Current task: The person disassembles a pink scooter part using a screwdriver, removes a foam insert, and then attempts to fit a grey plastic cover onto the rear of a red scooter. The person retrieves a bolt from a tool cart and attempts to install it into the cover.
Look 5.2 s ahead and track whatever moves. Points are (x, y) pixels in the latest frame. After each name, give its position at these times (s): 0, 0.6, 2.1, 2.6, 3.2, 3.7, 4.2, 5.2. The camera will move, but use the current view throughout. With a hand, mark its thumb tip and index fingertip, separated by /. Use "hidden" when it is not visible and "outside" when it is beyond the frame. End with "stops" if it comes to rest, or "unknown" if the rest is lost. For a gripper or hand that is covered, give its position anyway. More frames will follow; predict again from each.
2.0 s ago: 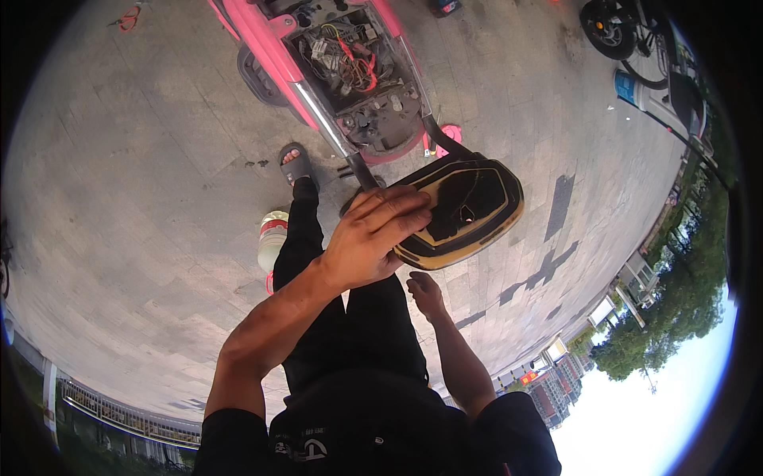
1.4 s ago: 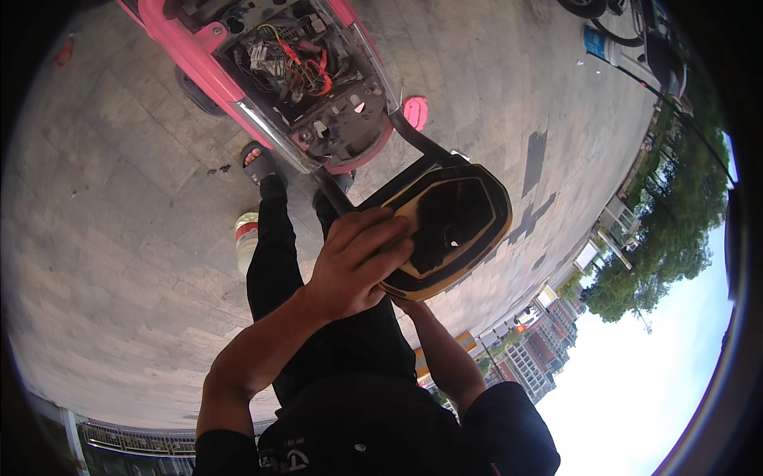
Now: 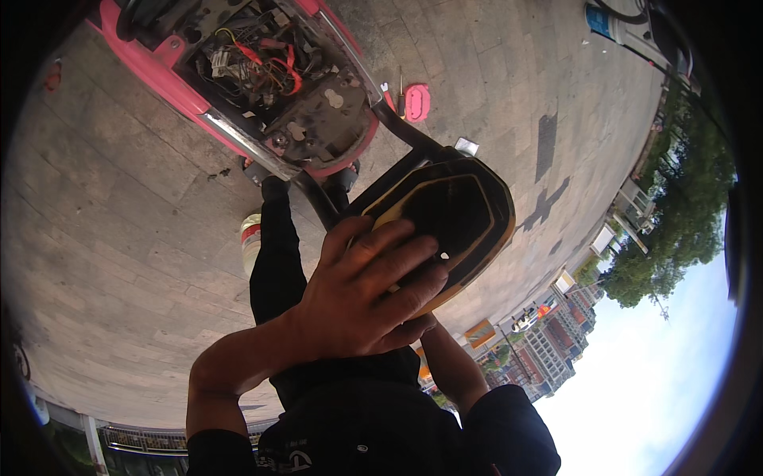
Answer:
left hand: (419, 321)/(437, 275) (437, 332)/(437, 251) (172, 296)/(197, 239) (177, 300)/(183, 305) (653, 53)/outside (447, 52)/(444, 66) unknown
right hand: (379, 279)/(380, 260) (379, 280)/(380, 265) (192, 382)/(147, 339) (486, 238)/(481, 242) (538, 103)/(529, 102) (576, 58)/(573, 60) outside unknown

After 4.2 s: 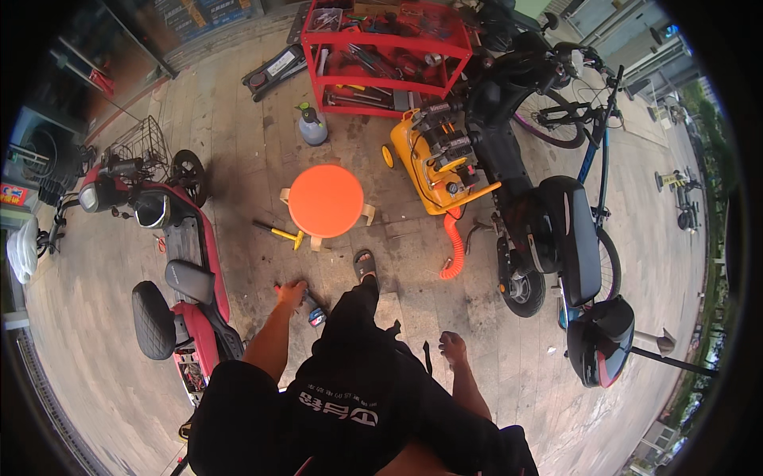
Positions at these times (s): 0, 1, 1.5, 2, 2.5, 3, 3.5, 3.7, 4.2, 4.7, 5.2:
small metal bolt with washer: hidden hidden hidden hidden hidden (360, 23) (365, 16) (365, 18) (361, 27) (356, 39) (355, 46)
left hand: (305, 283)/(306, 287) (336, 208)/(338, 214) (313, 114)/(313, 122) (296, 102)/(296, 112) (320, 57)/(319, 64) (356, 19)/(361, 24) (359, 17)/(363, 19) (359, 20)/(362, 21) (358, 27)/(361, 30) (354, 38)/(357, 41) (351, 45)/(353, 49)
right hand: (444, 334)/(442, 333) (436, 113)/(435, 114) (423, 43)/(423, 44) (402, 33)/(405, 34) (403, 36)/(407, 36) (386, 15)/(389, 11) (369, 16)/(370, 11) (368, 19)/(370, 13) (366, 27)/(365, 22) (363, 30)/(361, 27) (359, 34)/(357, 31)

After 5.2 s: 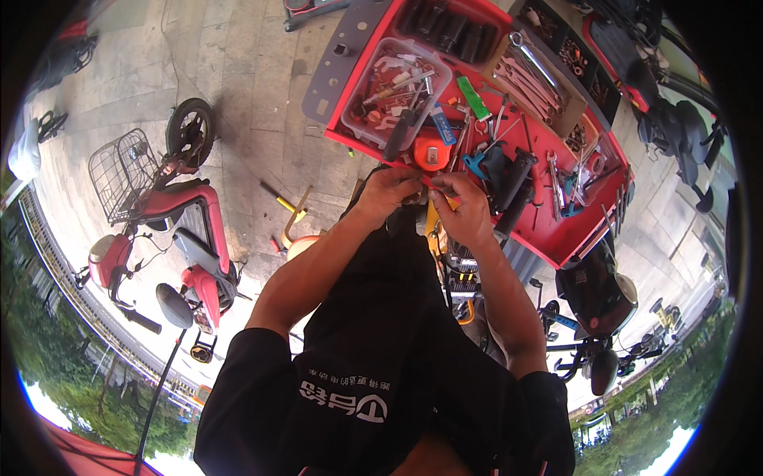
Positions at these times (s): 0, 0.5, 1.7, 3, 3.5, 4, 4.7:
left hand: (417, 182)/(421, 176) (431, 188)/(437, 179) (427, 189)/(434, 182) (430, 188)/(435, 182) (426, 190)/(432, 186) (444, 191)/(448, 187) (472, 174)/(467, 179)
right hand: (436, 194)/(438, 181) (479, 189)/(483, 178) (570, 70)/(561, 59) (555, 61)/(553, 51) (553, 64)/(553, 52) (562, 64)/(564, 50) (590, 49)/(591, 41)

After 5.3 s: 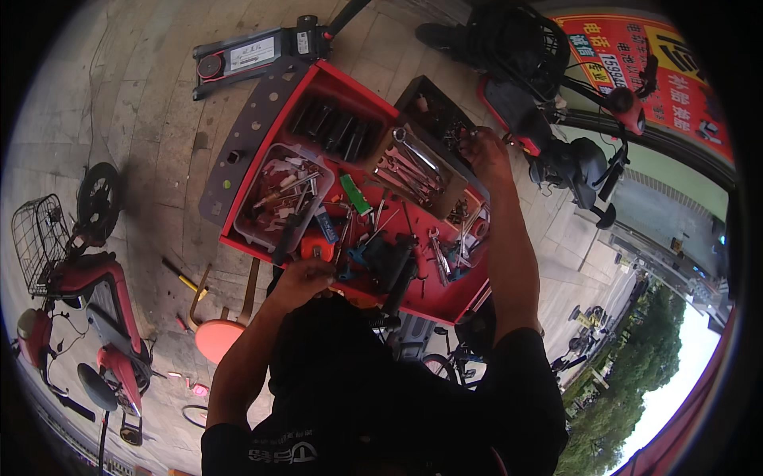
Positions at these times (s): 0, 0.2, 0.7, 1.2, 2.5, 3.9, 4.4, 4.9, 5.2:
small metal bolt with washer: hidden hidden (398, 249) (393, 256) hidden (382, 332) (412, 296) (414, 261) (415, 249)
small metal nut: (472, 134) (483, 149) (412, 249) hidden hidden hidden hidden hidden hidden
left hand: (331, 279)/(333, 272) (323, 278)/(327, 271) (394, 249)/(400, 249) (389, 254)/(389, 255) (328, 326)/(330, 323) (378, 328)/(380, 327) (407, 285)/(405, 292) (410, 253)/(409, 260) (409, 240)/(409, 249)
right hand: (483, 136)/(475, 132) (495, 151)/(486, 148) (415, 254)/(417, 242) (395, 270)/(406, 256) (340, 307)/(339, 293) (382, 340)/(393, 328) (414, 302)/(422, 296) (415, 269)/(422, 259) (421, 256)/(426, 248)

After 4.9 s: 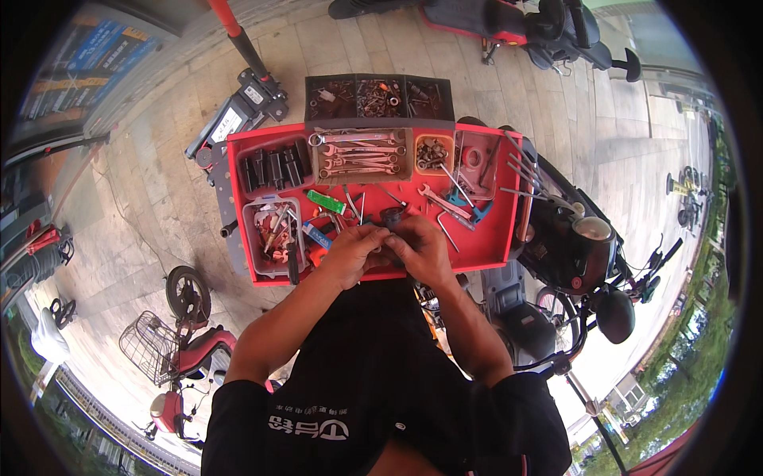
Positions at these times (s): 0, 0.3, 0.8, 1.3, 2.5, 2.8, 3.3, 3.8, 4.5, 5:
small metal bolt with washer: (389, 234) (381, 224) (385, 216) (393, 215) (379, 196) (377, 204) (382, 215) (383, 225) (407, 296) (429, 377)
left hand: (382, 230)/(388, 234) (373, 219)/(381, 225) (374, 210)/(384, 217) (385, 213)/(394, 219) (372, 192)/(382, 192) (367, 200)/(374, 199) (374, 214)/(386, 209) (376, 226)/(387, 219) (410, 309)/(406, 288) (422, 384)/(426, 377)
right hand: (391, 241)/(395, 229) (385, 230)/(388, 219) (388, 223)/(391, 210) (396, 224)/(399, 211) (384, 220)/(388, 199) (383, 220)/(386, 211) (389, 213)/(387, 216) (387, 226)/(391, 221) (408, 297)/(407, 290) (432, 372)/(430, 370)

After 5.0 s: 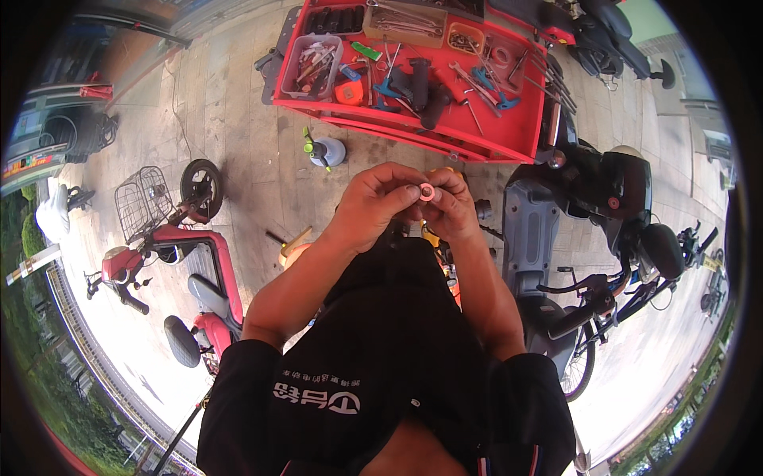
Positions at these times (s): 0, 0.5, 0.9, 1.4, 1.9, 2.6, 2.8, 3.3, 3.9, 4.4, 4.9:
small metal bolt with washer: (426, 192) (368, 235) (318, 281) (296, 397) (308, 442) (269, 448) (245, 439) (210, 420) (203, 397) (209, 402) (216, 407)
small metal nut: hidden hidden hidden hidden (306, 442) (247, 408) (244, 397) (281, 420) hidden hidden hidden
left hand: (413, 192)/(420, 182) (351, 237)/(356, 228) (307, 292)/(309, 283) (297, 403)/(294, 395) (310, 444)/(306, 440) (270, 449)/(270, 446) (245, 440)/(245, 438) (208, 421)/(209, 419) (203, 398)/(203, 395) (218, 401)/(220, 400) (215, 404)/(215, 404)
right hand: (430, 192)/(429, 186) (373, 236)/(370, 230) (326, 280)/(322, 278) (298, 396)/(298, 394) (308, 444)/(307, 440) (248, 409)/(250, 410) (244, 398)/(243, 395) (278, 420)/(282, 417) (246, 425)/(246, 423) (222, 419)/(224, 417) (219, 415)/(221, 413)

